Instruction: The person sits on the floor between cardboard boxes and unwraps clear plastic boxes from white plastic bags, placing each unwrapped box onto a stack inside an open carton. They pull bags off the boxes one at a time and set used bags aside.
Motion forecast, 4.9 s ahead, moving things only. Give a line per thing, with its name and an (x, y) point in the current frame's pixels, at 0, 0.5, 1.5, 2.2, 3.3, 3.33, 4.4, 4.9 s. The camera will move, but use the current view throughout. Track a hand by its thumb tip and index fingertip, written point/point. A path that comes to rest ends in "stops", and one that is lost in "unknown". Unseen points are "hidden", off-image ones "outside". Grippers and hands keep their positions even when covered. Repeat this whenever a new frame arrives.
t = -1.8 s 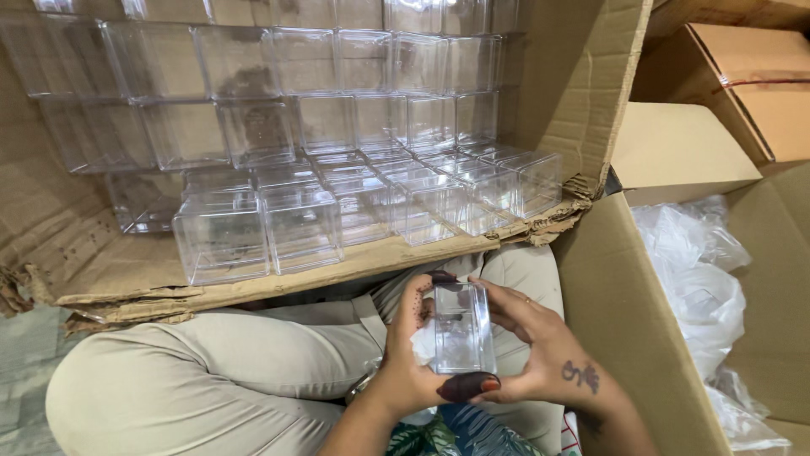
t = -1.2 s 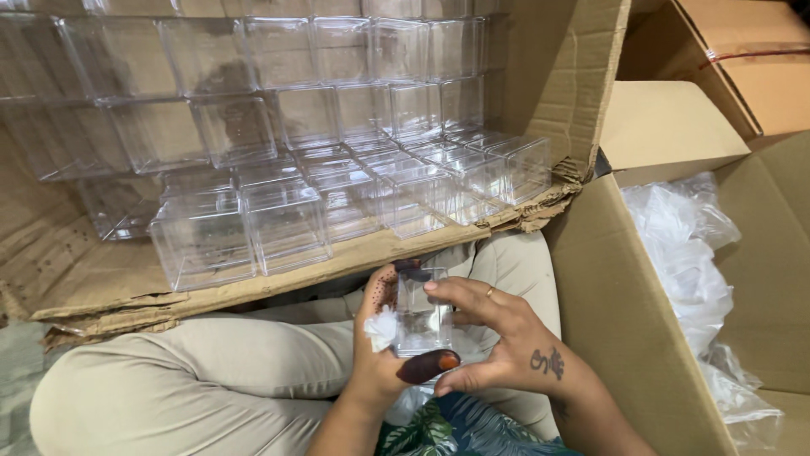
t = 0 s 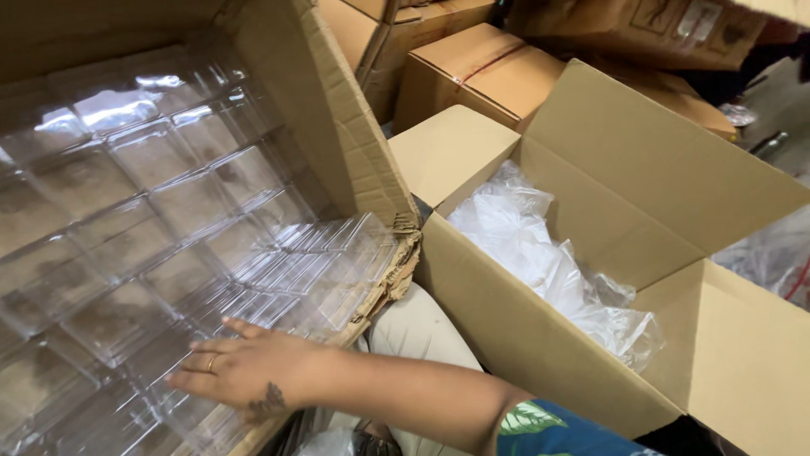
bunch of white plastic bags: (329, 445) (330, 455) outside outside outside outside outside outside
small white wad of cloth: hidden hidden hidden outside (274, 445) (275, 446) (298, 439) outside
right hand: (249, 428)/(170, 381) (301, 427)/(293, 410) outside (348, 439)/(337, 394) (365, 380)/(372, 384) (367, 380)/(370, 380) (354, 407)/(345, 392) (380, 319)/(393, 360)

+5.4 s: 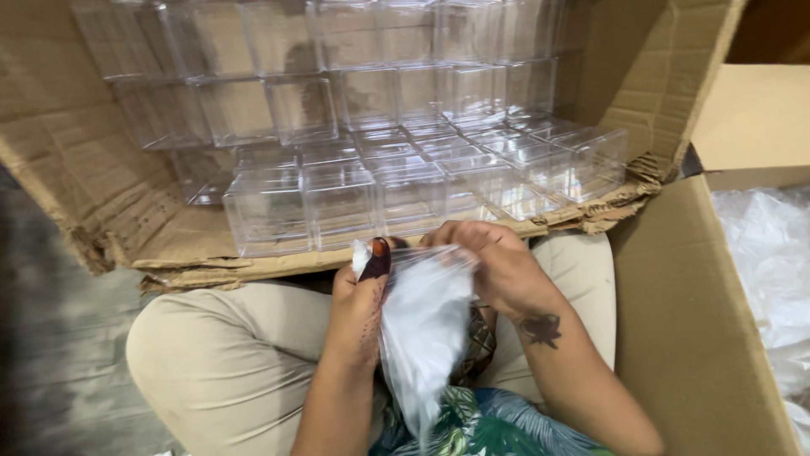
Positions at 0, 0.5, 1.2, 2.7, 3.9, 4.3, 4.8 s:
bunch of white plastic bags: (424, 327) (359, 292) (384, 350) (425, 336) (418, 334) (419, 325) (423, 334)
small white wad of cloth: (361, 257) (291, 209) (350, 245) (387, 260) (384, 258) (370, 252) (380, 258)
left hand: (385, 261)/(392, 267) (305, 220)/(294, 206) (355, 265)/(360, 233) (429, 282)/(409, 264) (420, 265)/(419, 253) (405, 260)/(402, 242) (413, 263)/(411, 254)
right hand: (464, 228)/(449, 259) (349, 175)/(349, 152) (429, 258)/(419, 250) (461, 261)/(458, 249) (454, 260)/(450, 254) (462, 251)/(458, 250) (435, 273)/(434, 267)

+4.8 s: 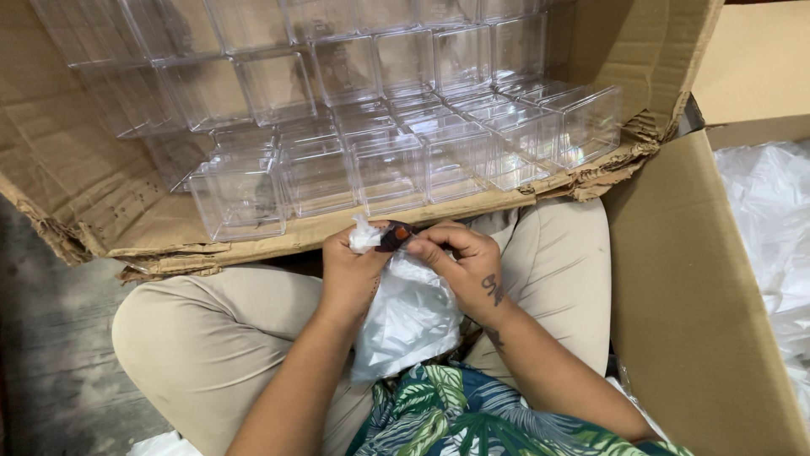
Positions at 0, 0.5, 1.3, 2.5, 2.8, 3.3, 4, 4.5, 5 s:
bunch of white plastic bags: (408, 310) (401, 309) (373, 286) (416, 255) (418, 262) (425, 274) (427, 278) (410, 275) (416, 282)
small white wad of cloth: (363, 236) (327, 222) (336, 181) (369, 186) (367, 198) (368, 202) (369, 207) stops
left hand: (397, 239)/(395, 230) (357, 227)/(370, 225) (348, 201)/(360, 192) (418, 209)/(406, 174) (420, 219)/(414, 189) (425, 213)/(401, 215) (405, 208)/(413, 207) (414, 215)/(414, 201) (403, 210)/(407, 207)
right hand: (416, 248)/(416, 242) (469, 196)/(465, 219) (454, 197)/(453, 176) (560, 174)/(552, 165) (469, 187)/(470, 181) (461, 194)/(462, 203) (452, 204)/(444, 213) (443, 217)/(440, 208) (475, 190)/(453, 204)

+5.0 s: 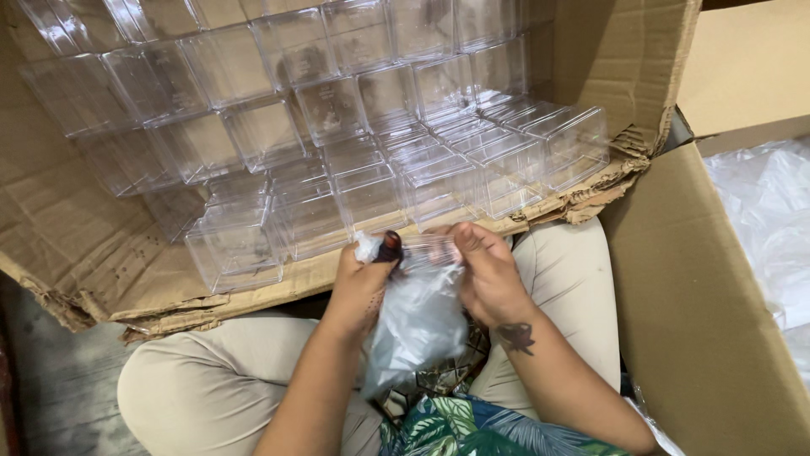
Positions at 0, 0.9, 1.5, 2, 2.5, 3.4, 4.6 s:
bunch of white plastic bags: (415, 319) (427, 270) (423, 320) (438, 352) (520, 398) (502, 326) (607, 236)
small white wad of cloth: (367, 246) (370, 189) (397, 213) (417, 265) (478, 343) (420, 324) hidden
left hand: (398, 247)/(402, 242) (396, 190)/(401, 179) (411, 222)/(419, 230) (441, 271)/(437, 248) (508, 404)/(500, 317) (477, 335)/(449, 278) (714, 310)/(737, 313)
right hand: (466, 224)/(445, 238) (491, 198)/(478, 182) (501, 222)/(496, 211) (508, 252)/(498, 256) (564, 256)/(550, 250) (513, 371)/(557, 265) (753, 353)/(754, 342)

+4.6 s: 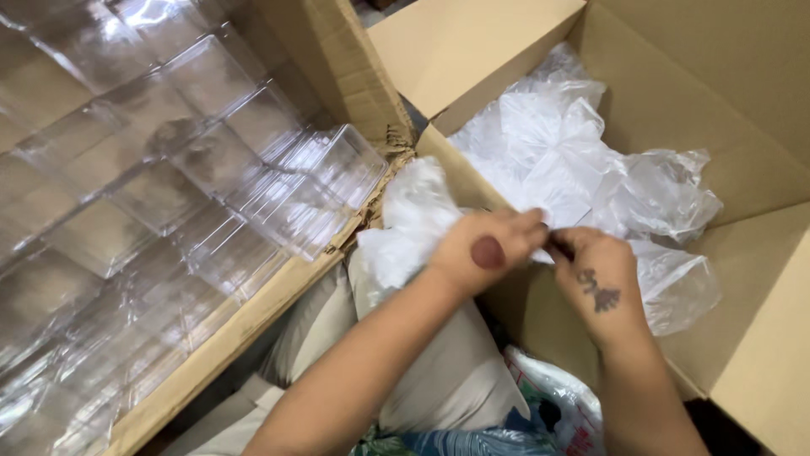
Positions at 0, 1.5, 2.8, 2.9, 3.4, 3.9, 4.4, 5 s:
bunch of white plastic bags: (411, 222) (425, 221) (317, 437) (320, 418) (326, 390) (326, 392) (346, 377) (329, 284)
small white wad of cloth: hidden hidden (227, 397) (229, 384) (250, 364) (261, 368) (250, 326) (249, 237)
left hand: (512, 242)/(528, 236) (521, 206)/(519, 219) (295, 377)/(278, 361) (297, 375)/(276, 347) (301, 340)/(272, 346) (292, 349)/(292, 342) (259, 319)/(277, 306) (277, 234)/(274, 218)
right hand: (557, 259)/(557, 248) (557, 254)/(552, 249) (308, 385)/(307, 337) (316, 364)/(313, 325) (313, 328)/(309, 318) (314, 320)/(321, 330) (344, 261)/(356, 261) (347, 201)/(330, 193)

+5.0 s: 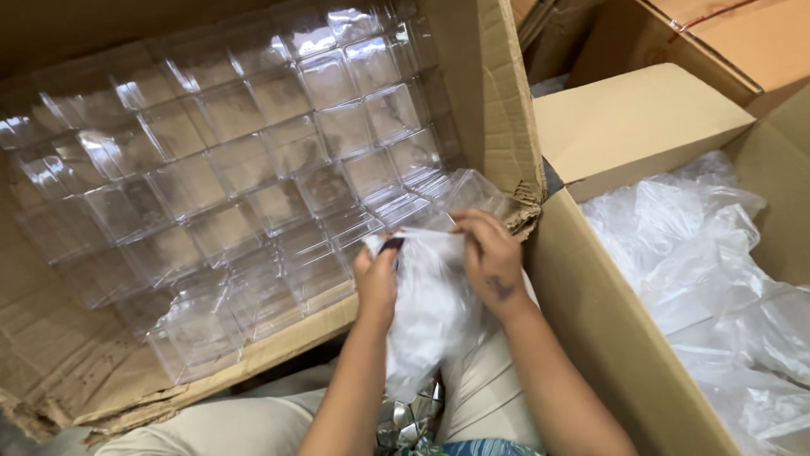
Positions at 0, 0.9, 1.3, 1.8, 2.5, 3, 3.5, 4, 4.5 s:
bunch of white plastic bags: (428, 304) (430, 374) (382, 387) (374, 379) (371, 301) (433, 372) (477, 390) (464, 416) (470, 420)
small white wad of cloth: (373, 243) (360, 311) (323, 340) (317, 336) (307, 255) (376, 301) (411, 320) (406, 354) (414, 320)
translucent plastic bag: hidden (744, 194) (690, 229) stops
left hand: (396, 248)/(397, 235) (403, 330)/(393, 287) (365, 338)/(361, 323) (349, 326)/(351, 313) (324, 243)/(317, 256) (405, 290)/(409, 303) (444, 315)/(437, 316) (433, 341)/(425, 326) (444, 326)/(450, 316)
right hand: (471, 238)/(461, 227) (778, 248)/(766, 241) (442, 233)/(472, 160) (358, 283)/(362, 257) (388, 237)/(373, 223) (485, 315)/(473, 296) (560, 345)/(534, 346) (515, 413)/(518, 412) (527, 361)/(531, 342)

